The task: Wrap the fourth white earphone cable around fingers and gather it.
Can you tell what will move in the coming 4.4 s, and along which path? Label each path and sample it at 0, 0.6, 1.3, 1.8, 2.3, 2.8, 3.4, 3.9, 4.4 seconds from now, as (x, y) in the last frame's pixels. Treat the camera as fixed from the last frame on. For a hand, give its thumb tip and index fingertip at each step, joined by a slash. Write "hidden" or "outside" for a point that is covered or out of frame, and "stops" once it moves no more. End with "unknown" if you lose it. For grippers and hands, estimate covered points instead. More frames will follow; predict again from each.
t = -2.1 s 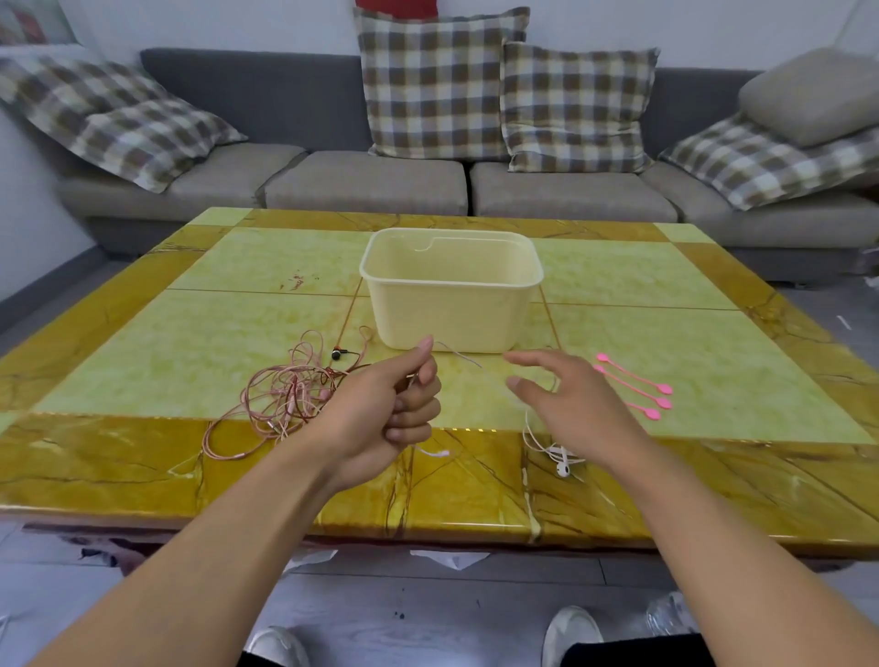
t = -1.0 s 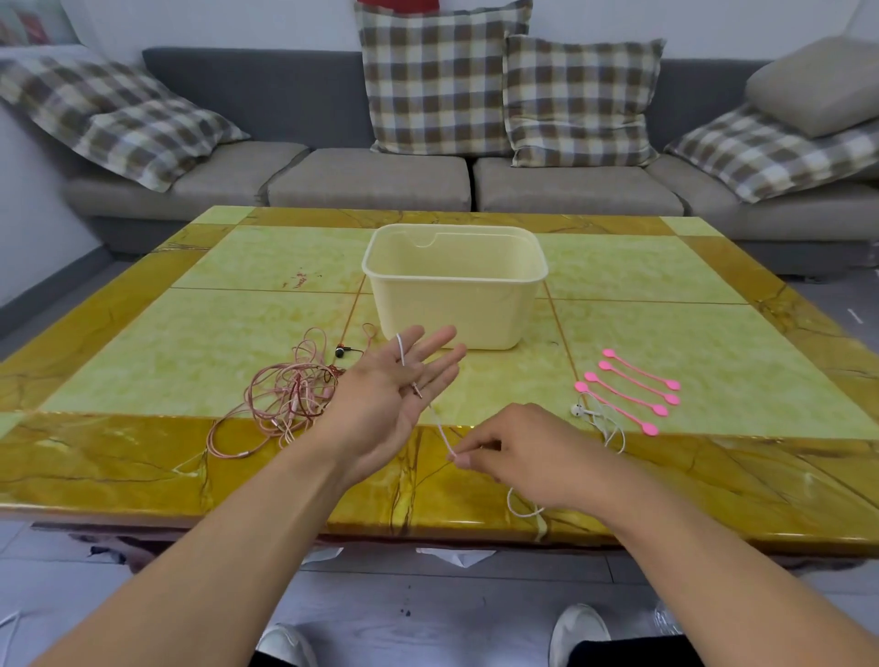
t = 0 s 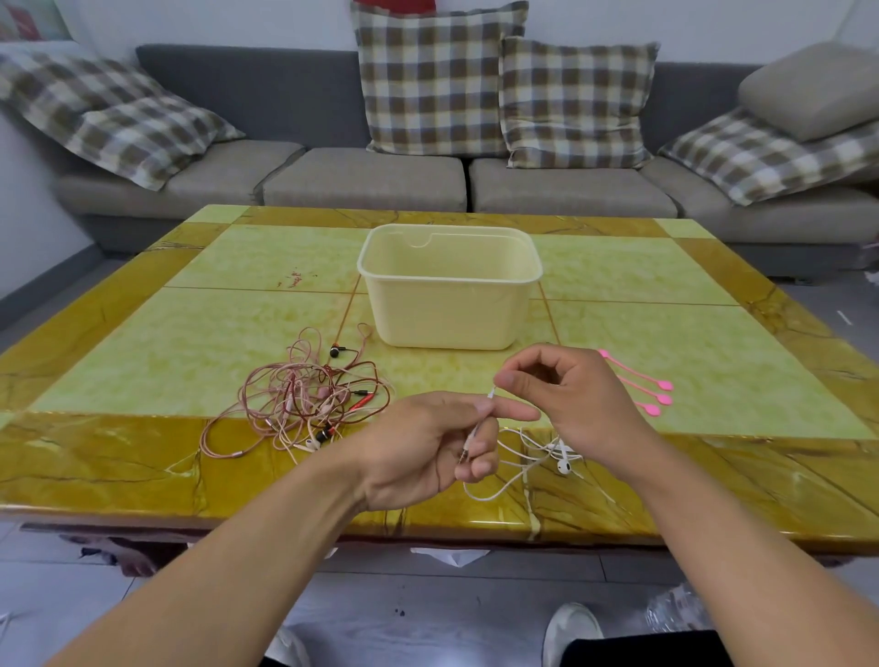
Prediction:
white earphones: (494, 447) (440, 381) (464, 422) (447, 379) (456, 414) (455, 374) (452, 415) (432, 381) (456, 415)
left hand: (490, 407)/(532, 421) (448, 384)/(454, 341) (470, 399)/(499, 442) (457, 364)/(484, 343) (449, 422)/(483, 430) (470, 368)/(502, 358) (447, 404)/(467, 437) (432, 335)/(469, 352) (458, 385)/(469, 425)
right hand: (497, 377)/(499, 381) (459, 423)/(441, 417) (490, 387)/(489, 387) (462, 429)/(451, 446) (481, 404)/(484, 417) (480, 379)/(467, 385) (468, 402)/(475, 416) (456, 392)/(445, 414) (463, 414)/(461, 440)

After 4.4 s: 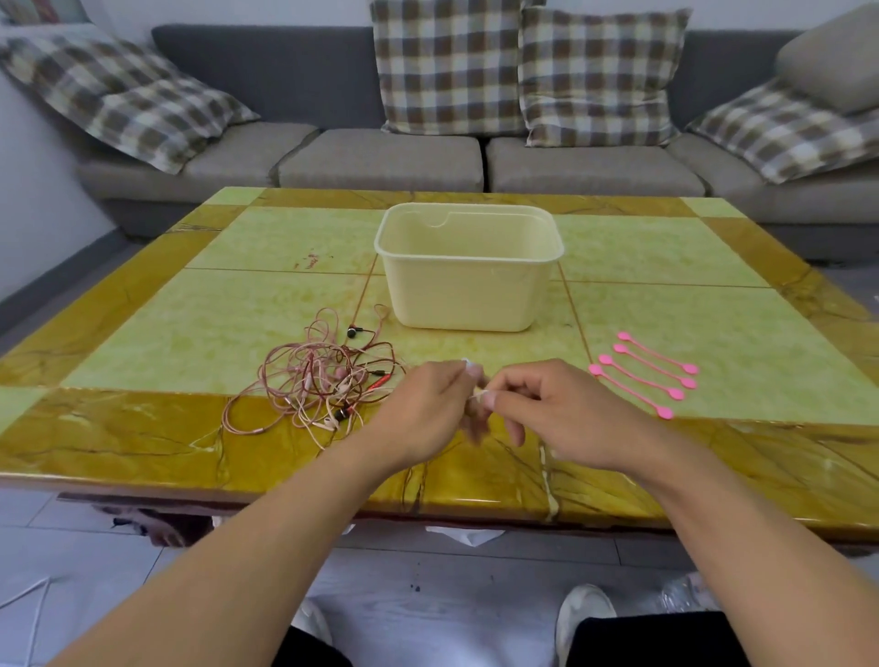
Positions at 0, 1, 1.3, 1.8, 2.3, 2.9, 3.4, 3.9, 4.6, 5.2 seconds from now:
white earphones: (475, 395) (480, 356) (491, 346) (474, 373) (469, 393) (438, 360) (480, 390) (459, 363) (441, 358) (474, 395)
left hand: (477, 364)/(488, 405) (467, 342)/(481, 373) (413, 305)/(434, 322) (445, 323)/(456, 348) (487, 360)/(494, 418) (435, 324)/(464, 317) (480, 361)/(481, 432) (459, 319)/(501, 328) (446, 351)/(482, 347) (476, 373)/(484, 411)
right hand: (482, 393)/(481, 419) (524, 356)/(521, 364) (527, 332)/(506, 369) (523, 352)/(523, 374) (499, 346)/(509, 365) (452, 407)/(455, 440) (506, 359)/(514, 391) (482, 362)/(474, 395) (463, 397)/(466, 391) (467, 403)/(470, 368)

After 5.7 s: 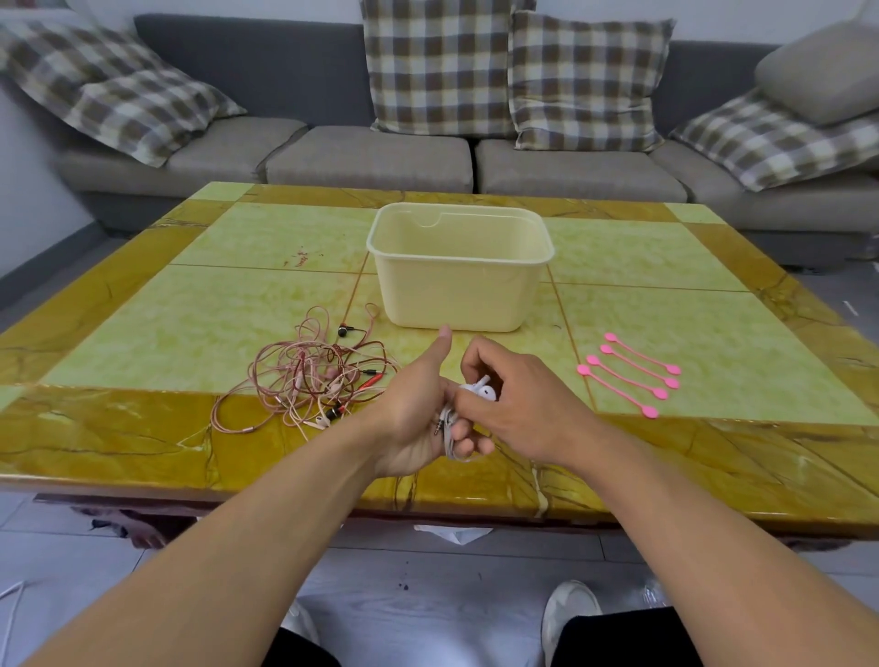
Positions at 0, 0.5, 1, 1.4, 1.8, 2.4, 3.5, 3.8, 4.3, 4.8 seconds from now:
white earphones: (456, 415) (465, 422) (469, 421) (487, 364) (498, 368) (465, 363) (433, 367) (447, 372) (437, 376) (433, 364)
left hand: (452, 328)/(476, 424) (463, 383)/(478, 396) (470, 397)/(485, 391) (459, 309)/(471, 327) (435, 336)/(444, 342) (523, 351)/(498, 318) (430, 321)/(484, 339) (440, 324)/(482, 346) (422, 323)/(480, 341) (420, 312)/(482, 320)
right hand: (457, 396)/(481, 389) (457, 385)/(482, 390) (466, 382)/(473, 393) (498, 345)/(499, 353) (516, 333)/(527, 353) (484, 350)/(469, 362) (441, 387)/(440, 385) (457, 389)/(454, 371) (438, 400)/(437, 377) (446, 418)/(450, 407)

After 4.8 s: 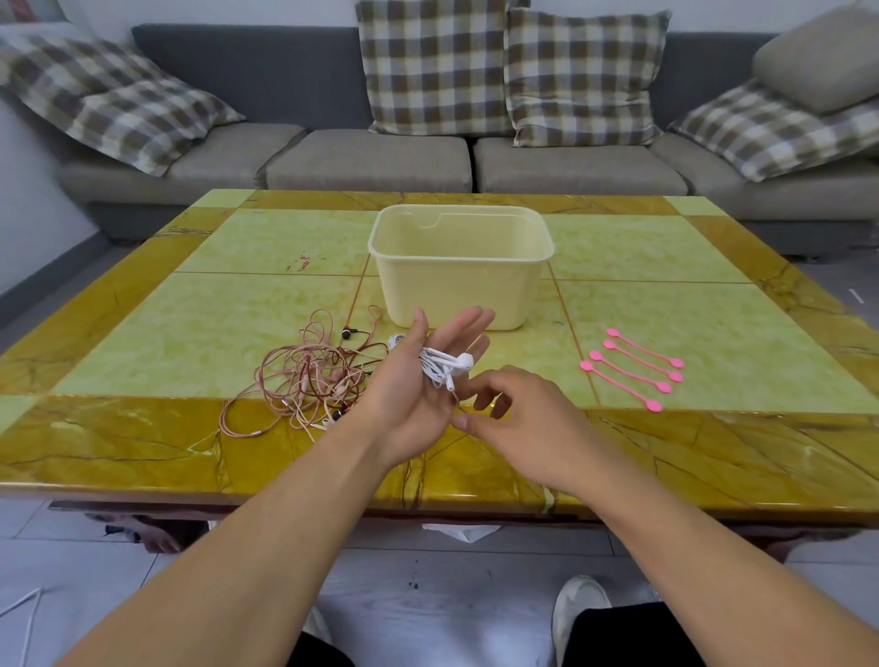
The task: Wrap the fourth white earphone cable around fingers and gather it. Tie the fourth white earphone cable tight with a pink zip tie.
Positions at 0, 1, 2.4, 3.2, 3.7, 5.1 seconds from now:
white earphones: (437, 364) (424, 380) (493, 424) (521, 402) (523, 380) (509, 391)
pink cable tie: (619, 385) (619, 385) (619, 385) (619, 385) (619, 385) (543, 376)
left hand: (423, 313)/(484, 320) (425, 323)/(444, 374) (528, 493)/(486, 442) (520, 375)/(515, 426) (500, 380)/(507, 408) (493, 383)/(507, 422)
right hand: (451, 417)/(455, 406) (460, 391)/(464, 389) (459, 384)/(503, 402) (524, 367)/(554, 376) (581, 367)/(592, 379) (507, 379)/(517, 393)

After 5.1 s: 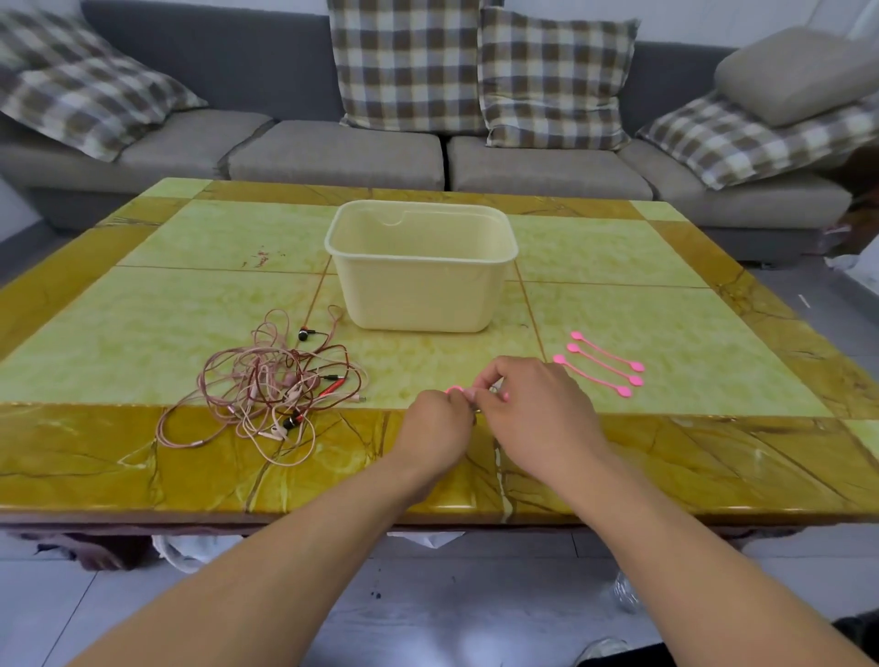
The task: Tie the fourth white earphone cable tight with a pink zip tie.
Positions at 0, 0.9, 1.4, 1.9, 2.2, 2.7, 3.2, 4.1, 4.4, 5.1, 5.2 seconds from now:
white earphones: (468, 396) (441, 359) (460, 369) (477, 431) (479, 445) (470, 427) (477, 410) (463, 353) (478, 384) (477, 396) (477, 397)
pink cable tie: (478, 392) (418, 369) (435, 373) (471, 426) (469, 438) (471, 404) (479, 393) (451, 351) (467, 359) (486, 372) (487, 375)
left hand: (453, 388)/(466, 428) (422, 378)/(437, 393) (448, 356)/(453, 389) (485, 414)/(483, 444) (485, 428)/(472, 458) (474, 413)/(479, 417) (483, 396)/(498, 405) (450, 348)/(474, 345) (468, 360)/(478, 365) (477, 376)/(504, 380) (476, 378)/(499, 380)
right hand: (465, 384)/(475, 399) (443, 373)/(433, 372) (468, 398)/(464, 391) (474, 397)/(479, 393) (476, 411)/(480, 401) (468, 396)/(471, 397) (482, 388)/(469, 380) (478, 355)/(458, 338) (484, 376)/(466, 371) (494, 382)/(479, 360) (488, 385)/(492, 349)

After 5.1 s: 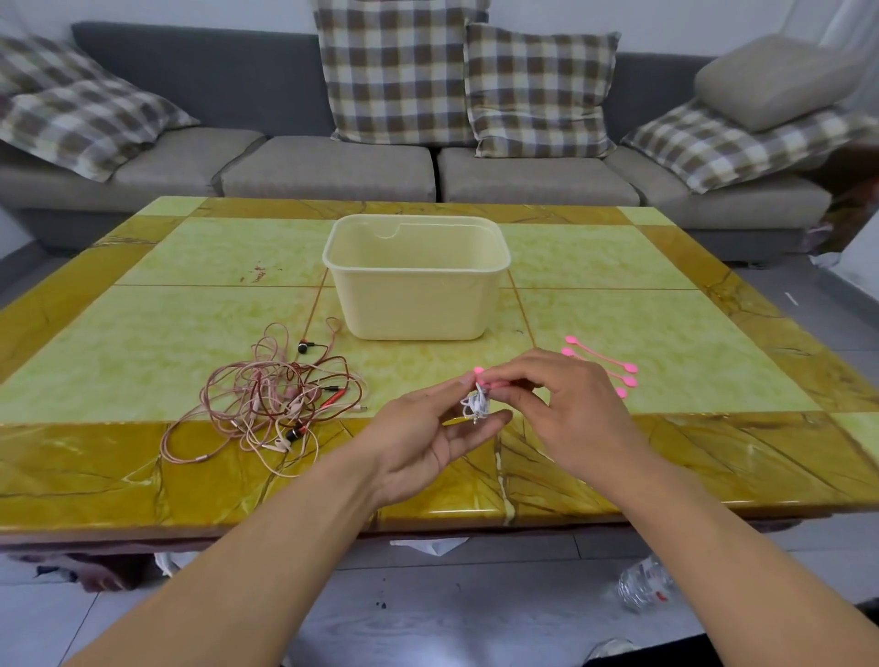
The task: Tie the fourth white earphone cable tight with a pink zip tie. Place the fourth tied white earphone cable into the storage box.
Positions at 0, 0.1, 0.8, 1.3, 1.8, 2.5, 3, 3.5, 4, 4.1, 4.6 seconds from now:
white earphones: (477, 403) (476, 404) (485, 429) (483, 405) (492, 390) (480, 376) (463, 355) (476, 347) (467, 335) (459, 334) (411, 332)
pink cable tie: (486, 380) (488, 382) (499, 409) (502, 402) (479, 383) (475, 370) (470, 345) (476, 337) (468, 326) (459, 325) (406, 324)
cream plastic storage box: (416, 276) (416, 276) (416, 276) (416, 276) (416, 276) (416, 276) (416, 276) (416, 276) (429, 299) (431, 310) (461, 333)
left hand: (476, 383)/(502, 386) (475, 385)/(497, 386) (496, 411)/(517, 417) (488, 408)/(503, 411) (468, 392)/(488, 397) (453, 369)/(459, 384) (422, 318)/(435, 336) (393, 256)/(422, 289) (396, 365)/(409, 374) (396, 379)/(402, 386) (427, 402)/(437, 412)
right hand: (492, 389)/(477, 368) (486, 391)/(490, 356) (492, 416)/(497, 389) (496, 407)/(495, 396) (485, 407)/(492, 380) (487, 380)/(489, 372) (466, 350)/(461, 360) (473, 345)/(477, 353) (464, 332)/(468, 330) (456, 329)/(460, 328) (415, 329)/(410, 328)

